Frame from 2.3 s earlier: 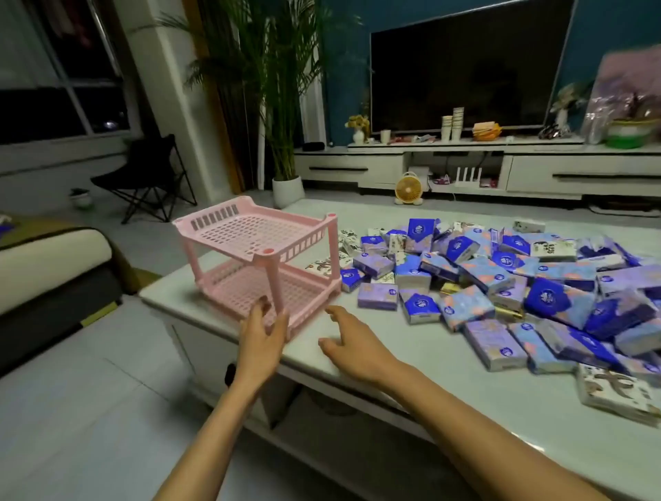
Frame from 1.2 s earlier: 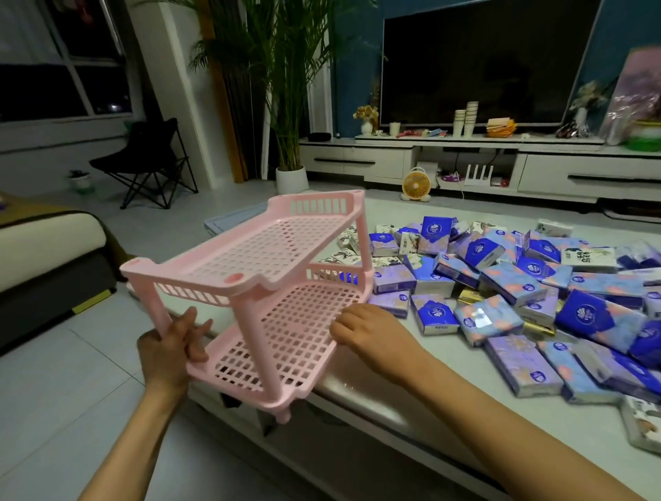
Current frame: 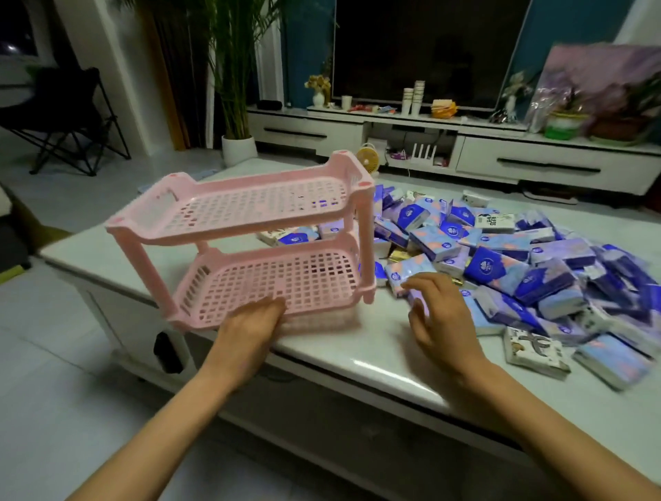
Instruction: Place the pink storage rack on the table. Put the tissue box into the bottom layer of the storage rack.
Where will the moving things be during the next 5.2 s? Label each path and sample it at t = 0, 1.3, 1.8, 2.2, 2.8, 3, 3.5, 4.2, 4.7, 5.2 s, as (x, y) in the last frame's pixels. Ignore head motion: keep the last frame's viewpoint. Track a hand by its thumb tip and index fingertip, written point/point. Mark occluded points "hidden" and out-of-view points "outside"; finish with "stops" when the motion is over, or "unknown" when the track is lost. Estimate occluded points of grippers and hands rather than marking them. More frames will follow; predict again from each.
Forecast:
pink two-tier storage rack: (258, 246) (339, 256) (367, 267) (373, 260) stops
lilac tissue pack: (506, 309) (506, 309) (531, 297) (504, 303) (419, 319) (407, 319) (333, 309) (290, 285) (292, 283) (296, 280)
light blue floral tissue pack: (480, 315) (480, 315) (480, 315) (480, 315) (480, 315) (489, 304) (379, 293) (323, 280) (319, 277) (326, 279)
left hand: (275, 321)/(282, 306) (349, 351)/(353, 333) (451, 326)/(425, 324) (539, 338)/(531, 283) (420, 337)/(423, 318) (408, 338)/(415, 323) (345, 298)/(333, 262) (325, 307)/(312, 276) (318, 310)/(303, 277) (321, 307)/(306, 278)
right hand: (419, 309)/(405, 288) (542, 274)/(520, 253) (533, 314)/(529, 271) (526, 291)/(529, 279) (487, 325)/(513, 296) (510, 306)/(528, 293) (387, 304)/(394, 283) (352, 290)/(339, 283) (343, 297)/(330, 285) (341, 302)/(329, 282)

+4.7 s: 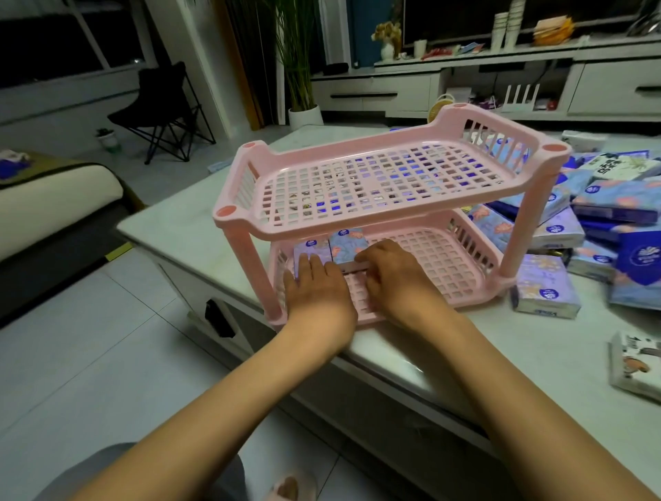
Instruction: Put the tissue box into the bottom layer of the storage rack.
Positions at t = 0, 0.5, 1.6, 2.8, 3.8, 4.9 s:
lilac tissue pack: (545, 285) (545, 285) (545, 285) (608, 355) (437, 284) (401, 248)
light blue and navy tissue pack: (638, 269) (638, 269) (638, 269) outside (525, 304) (440, 241)
left hand: (338, 286)/(324, 248) (343, 283)/(330, 250) (538, 328)/(576, 281) (642, 378)/(588, 305) (478, 295)/(415, 289) (409, 258)/(397, 228)
right hand: (368, 272)/(356, 258) (365, 278)/(355, 254) (496, 304)/(477, 265) outside (556, 303)/(549, 295) (426, 292)/(424, 269)

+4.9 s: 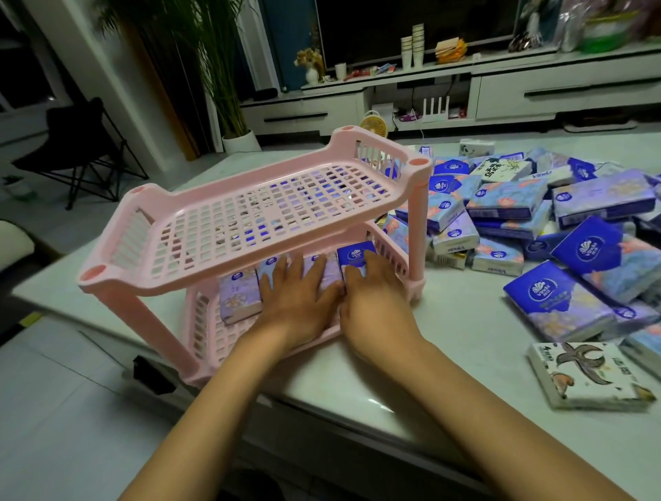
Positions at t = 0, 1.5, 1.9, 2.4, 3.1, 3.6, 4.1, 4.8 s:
lilac tissue pack: (324, 271) (311, 267) stops
light blue and navy tissue pack: (357, 259) (341, 252) (342, 251) (346, 255) stops
lilac and navy tissue pack: (558, 302) (558, 302) (558, 302) (558, 302) (555, 299) (558, 299) (447, 295) (267, 317)
light blue and navy tissue pack: (609, 258) (609, 258) (609, 258) (609, 258) (587, 264) (584, 263) (503, 266) (322, 308)
left hand: (333, 280)/(320, 250) (315, 303)/(282, 270) (317, 304)/(281, 270) (388, 295)/(398, 280) (638, 337)/(561, 287) (619, 321)/(562, 251) (505, 326)/(456, 246) (291, 318)/(271, 281)
right hand: (349, 313)/(348, 289) (346, 295)/(346, 283) (342, 292)/(342, 280) (372, 304)/(367, 300) (620, 258)/(633, 223) (617, 262)/(621, 222) (538, 265)/(523, 237) (332, 284)/(329, 277)

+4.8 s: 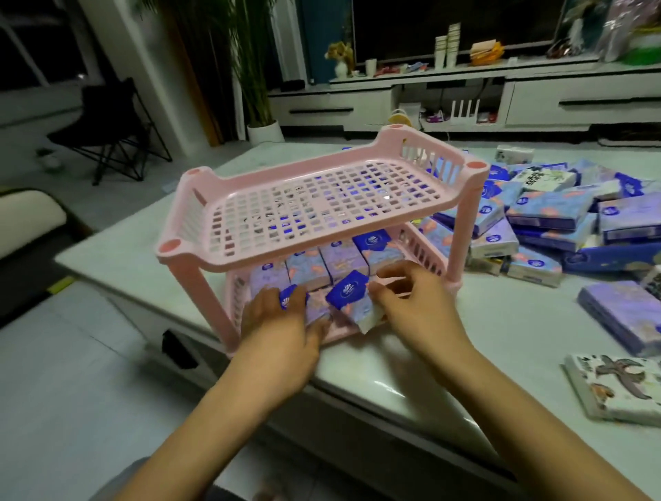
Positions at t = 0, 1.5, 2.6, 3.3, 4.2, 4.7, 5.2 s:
lilac and navy tissue pack: (301, 303) (277, 310) (272, 311) stops
light blue and navy tissue pack: (356, 300) (334, 293) (321, 303) stops
lilac tissue pack: (623, 315) (623, 315) (623, 315) (651, 317) (617, 331) (589, 318) (369, 300)
light blue floral tissue pack: outside outside outside outside outside outside (461, 320)
left hand: (329, 305)/(309, 269) (363, 311)/(355, 272) (464, 294)/(474, 278) outside/(642, 276) (596, 331)/(604, 288) (610, 352)/(576, 289) (385, 319)/(359, 288)
right hand: (371, 276)/(368, 270) (379, 283)/(375, 251) (445, 298)/(418, 290) outside outside outside/(649, 269) (457, 350)/(438, 270)

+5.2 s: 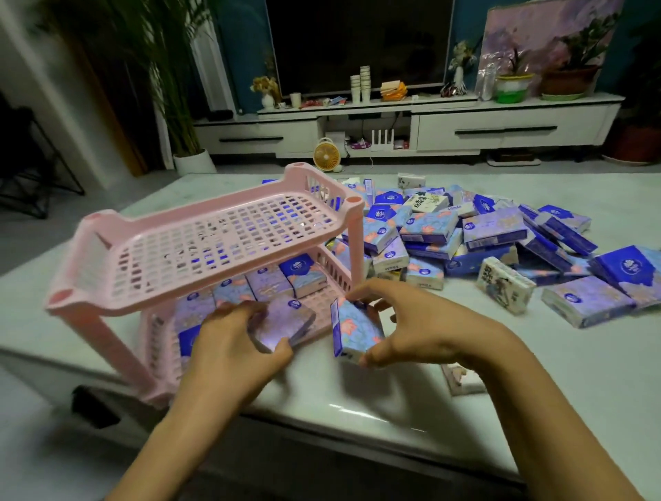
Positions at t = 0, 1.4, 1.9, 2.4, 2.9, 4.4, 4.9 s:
light blue floral tissue pack: (356, 330) (309, 302) (314, 294) stops
left hand: (293, 338)/(274, 313) (304, 347)/(284, 290) (306, 349)/(249, 313) (275, 352)/(234, 306) (270, 351)/(229, 304) (440, 313)/(441, 305) (444, 304)/(444, 288)
right hand: (355, 355)/(338, 288) (306, 329)/(310, 310) (305, 338)/(309, 315) (303, 350)/(308, 317) (288, 344)/(316, 316) (514, 232)/(534, 209) (504, 222)/(526, 206)

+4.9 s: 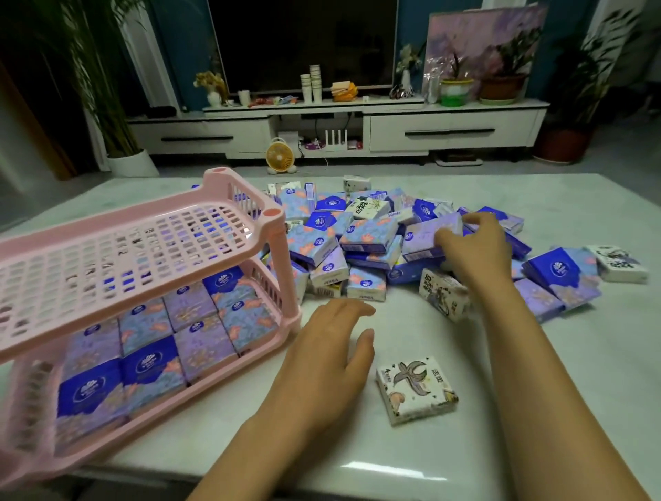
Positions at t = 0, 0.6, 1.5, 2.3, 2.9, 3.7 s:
lilac tissue pack: (431, 237) (399, 317) (384, 358) (128, 357) (85, 345) (71, 349)
lilac tissue pack: (537, 300) (524, 302) (505, 306) (213, 354) (202, 340) (158, 318)
left hand: (378, 326)/(381, 305) (444, 364)/(378, 277) (401, 410)/(379, 308) (166, 368)/(111, 309) (105, 385)/(101, 386) (120, 362)/(94, 344)
right hand: (441, 229)/(463, 211) (407, 312)/(422, 308) (482, 327)/(538, 293) (177, 368)/(216, 324) (209, 347)/(212, 317) (149, 345)/(138, 317)

